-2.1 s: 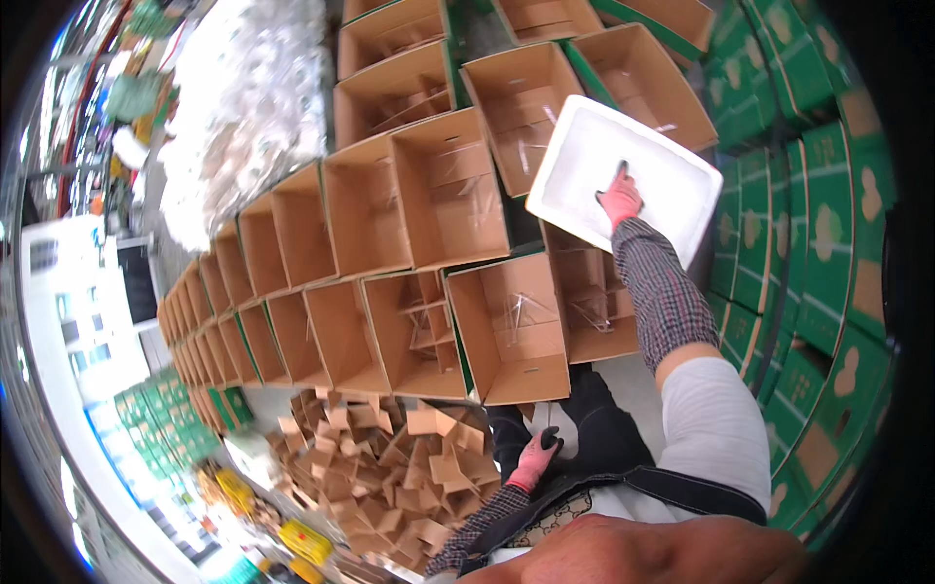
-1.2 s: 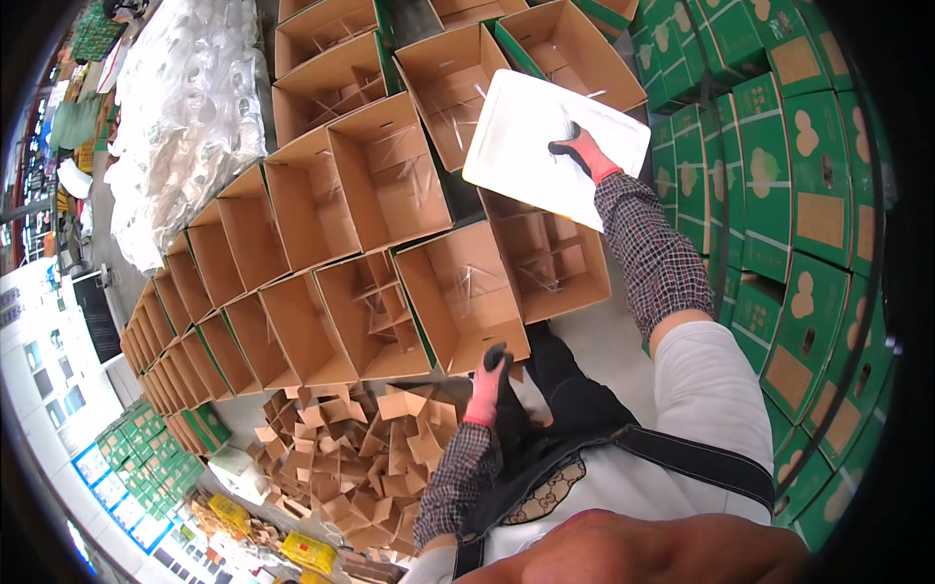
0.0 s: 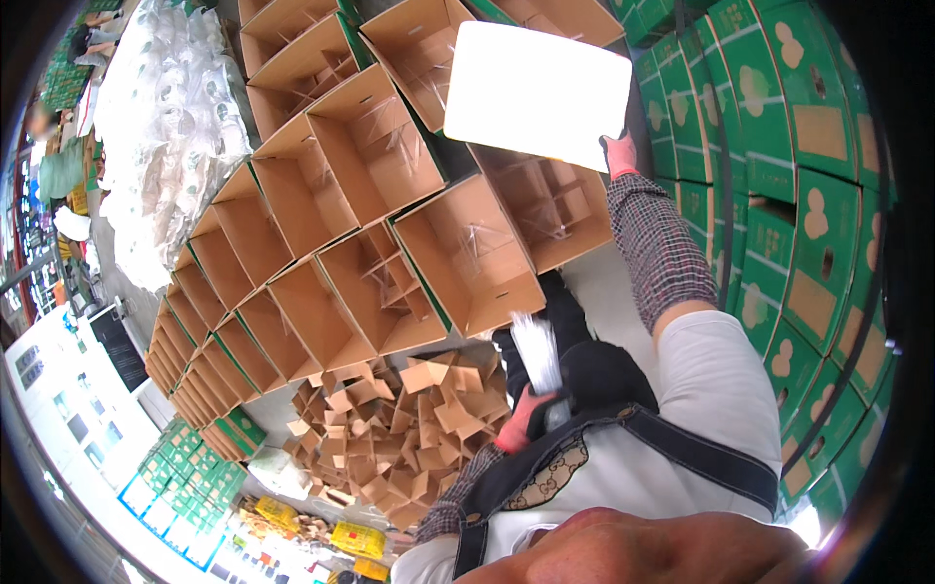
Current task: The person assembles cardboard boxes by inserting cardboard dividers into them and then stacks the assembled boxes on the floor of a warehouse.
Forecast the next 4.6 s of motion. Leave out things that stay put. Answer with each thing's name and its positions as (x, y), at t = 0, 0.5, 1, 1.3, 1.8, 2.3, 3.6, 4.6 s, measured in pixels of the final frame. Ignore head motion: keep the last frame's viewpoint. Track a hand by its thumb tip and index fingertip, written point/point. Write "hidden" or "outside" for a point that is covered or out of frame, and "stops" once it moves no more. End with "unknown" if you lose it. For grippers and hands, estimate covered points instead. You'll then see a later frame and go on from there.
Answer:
white foam box: (538, 95) (563, 297) (627, 348) (632, 319) (614, 331) hidden hidden hidden
bundle of clear plastic strips: (538, 362) (540, 284) (625, 347) (630, 321) hidden hidden hidden hidden
left hand: (554, 391)/(553, 374) (571, 311)/(548, 275) (600, 401)/(605, 376) (563, 394)/(561, 375) (513, 396)/(509, 387) (452, 446)/(455, 442) (426, 479)/(430, 476) (351, 457)/(356, 455)
right hand: (601, 137)/(622, 128) (613, 355)/(632, 341) (622, 403)/(636, 399) (626, 359)/(637, 361) (607, 364)/(604, 359) (484, 299)/(483, 290) (296, 380)/(299, 371) (296, 423)/(293, 423)

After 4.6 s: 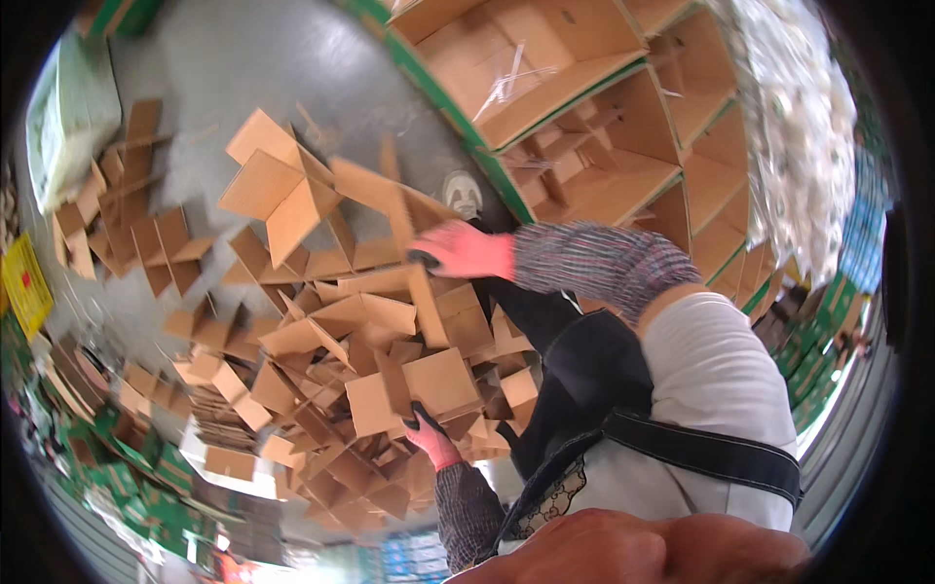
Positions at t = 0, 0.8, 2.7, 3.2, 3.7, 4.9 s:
cardboard divider: (397, 234) (482, 50) (581, 150) stops
cardboard divider: (413, 391) (353, 321) (516, 48) stops
cardboard divider: (280, 182) (280, 182) (320, 125) (468, 233) (714, 207) hidden
left hand: (417, 404)/(412, 400) (374, 330)/(360, 315) (321, 110)/(306, 122) (483, 347)/(490, 296) (595, 308)/(597, 257) (600, 233)/(601, 213)
right hand: (434, 261)/(420, 244) (494, 44)/(502, 28) (553, 95)/(552, 77) (544, 311)/(534, 258) (716, 223)/(727, 219) (667, 184)/(671, 167)

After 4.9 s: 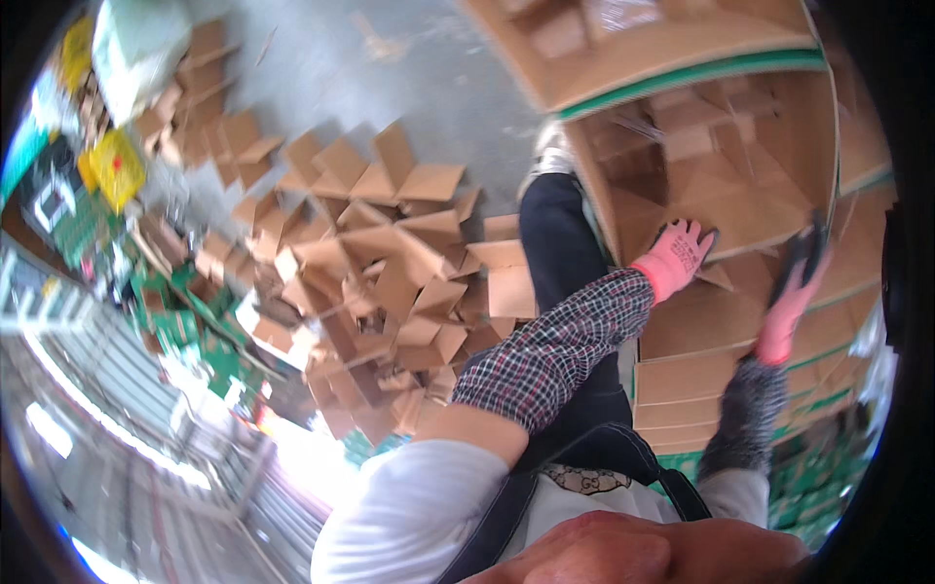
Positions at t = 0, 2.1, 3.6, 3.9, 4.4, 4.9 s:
cardboard divider: hidden (705, 393) hidden (695, 311) stops
cardboard divider: hidden (487, 460) (744, 448) (782, 425) (811, 333) hidden
left hand: (695, 249)/(706, 223) (461, 479)/(447, 458) (764, 435)/(782, 435) (790, 431)/(803, 441) (730, 305)/(746, 288) (736, 301)/(743, 292)
right hand: (800, 231)/(813, 208) (738, 391)/(742, 379) (704, 479)/(733, 462) (747, 437)/(760, 430) (833, 341)/(832, 339) (813, 274)/(817, 275)

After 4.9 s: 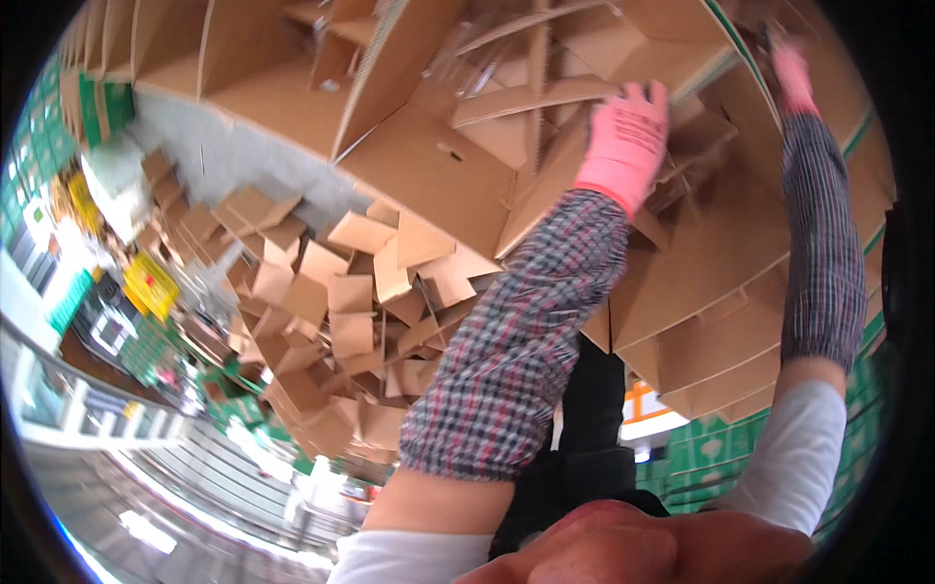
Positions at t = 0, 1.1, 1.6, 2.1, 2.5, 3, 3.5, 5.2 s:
cardboard divider: hidden (419, 399) (841, 206) (821, 156) stops
cardboard divider: hidden (346, 362) (469, 370) (624, 348) (797, 379) (840, 273) (795, 198) (802, 181)
left hand: (633, 115)/(633, 94) (370, 349)/(375, 338) (421, 415)/(400, 395) (619, 385)/(614, 350) (838, 411)/(845, 377) (779, 245)/(813, 217) (752, 202)/(765, 190) (779, 232)/(789, 226)
right hand: (757, 26)/(770, 31) (489, 372)/(478, 353) unknown

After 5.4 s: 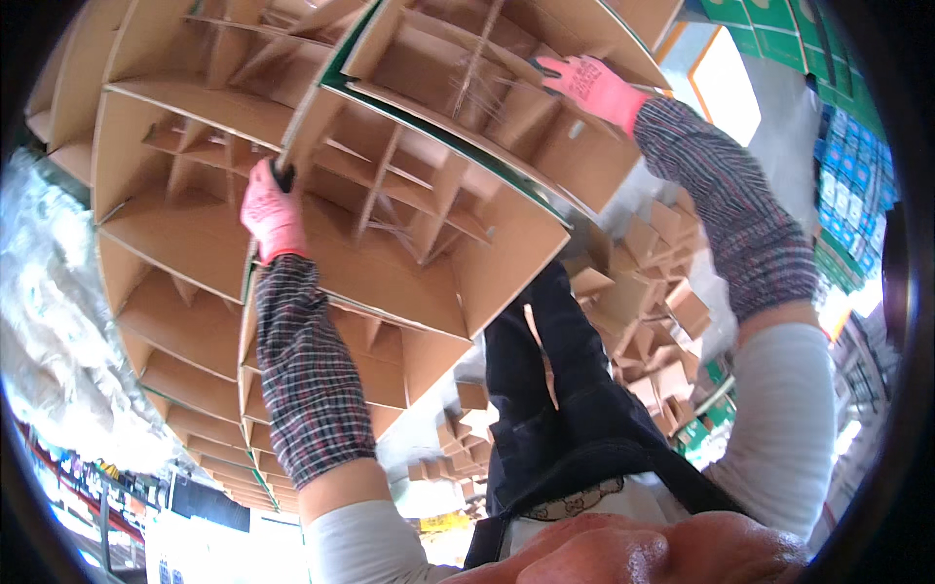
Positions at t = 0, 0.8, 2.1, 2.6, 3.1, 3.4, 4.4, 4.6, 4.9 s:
cardboard divider: (482, 80) (506, 72) stops
left hand: (291, 175)/(271, 160) (275, 168)/(240, 151) (715, 120)/(649, 80) outside outside outside (635, 33)/(579, 5) (597, 277)/(563, 306) (571, 319)/(560, 325)
right hand: (573, 91)/(547, 82) (580, 260)/(601, 234) unknown

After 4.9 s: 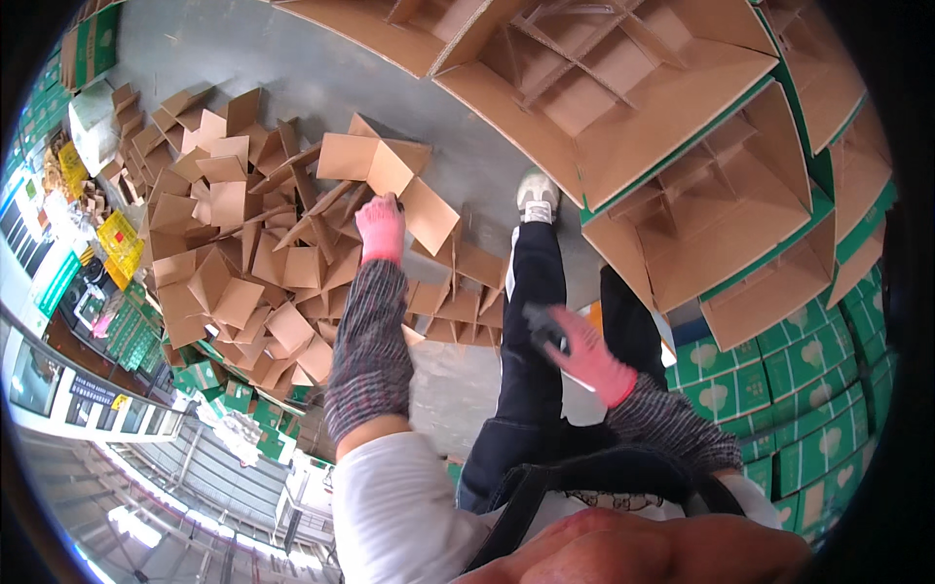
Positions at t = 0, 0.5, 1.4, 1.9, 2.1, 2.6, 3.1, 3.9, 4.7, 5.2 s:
cardboard divider: (387, 175) (714, 343) (812, 234) hidden hidden hidden hidden hidden hidden hidden
bunch of cardboard dividers: hidden hidden hidden hidden hidden hidden (196, 297) (188, 217) (136, 209) (32, 158)
left hand: (401, 213)/(390, 199) (652, 450)/(690, 409) (804, 214)/(819, 212) (809, 224)/(828, 211) (788, 238)/(812, 222) (375, 339)/(373, 332) (264, 290)/(243, 296) (261, 271)/(261, 265) (111, 228)/(126, 227) (34, 178)/(42, 175)
right hand: (544, 348)/(548, 312) (688, 411)/(700, 371) (827, 243)/(831, 241) (739, 352)/(756, 337) (595, 418)/(605, 401) (574, 373)/(581, 355) (442, 241)/(444, 221) (198, 202)/(205, 185) (139, 209)/(150, 214) (41, 155)/(56, 149)

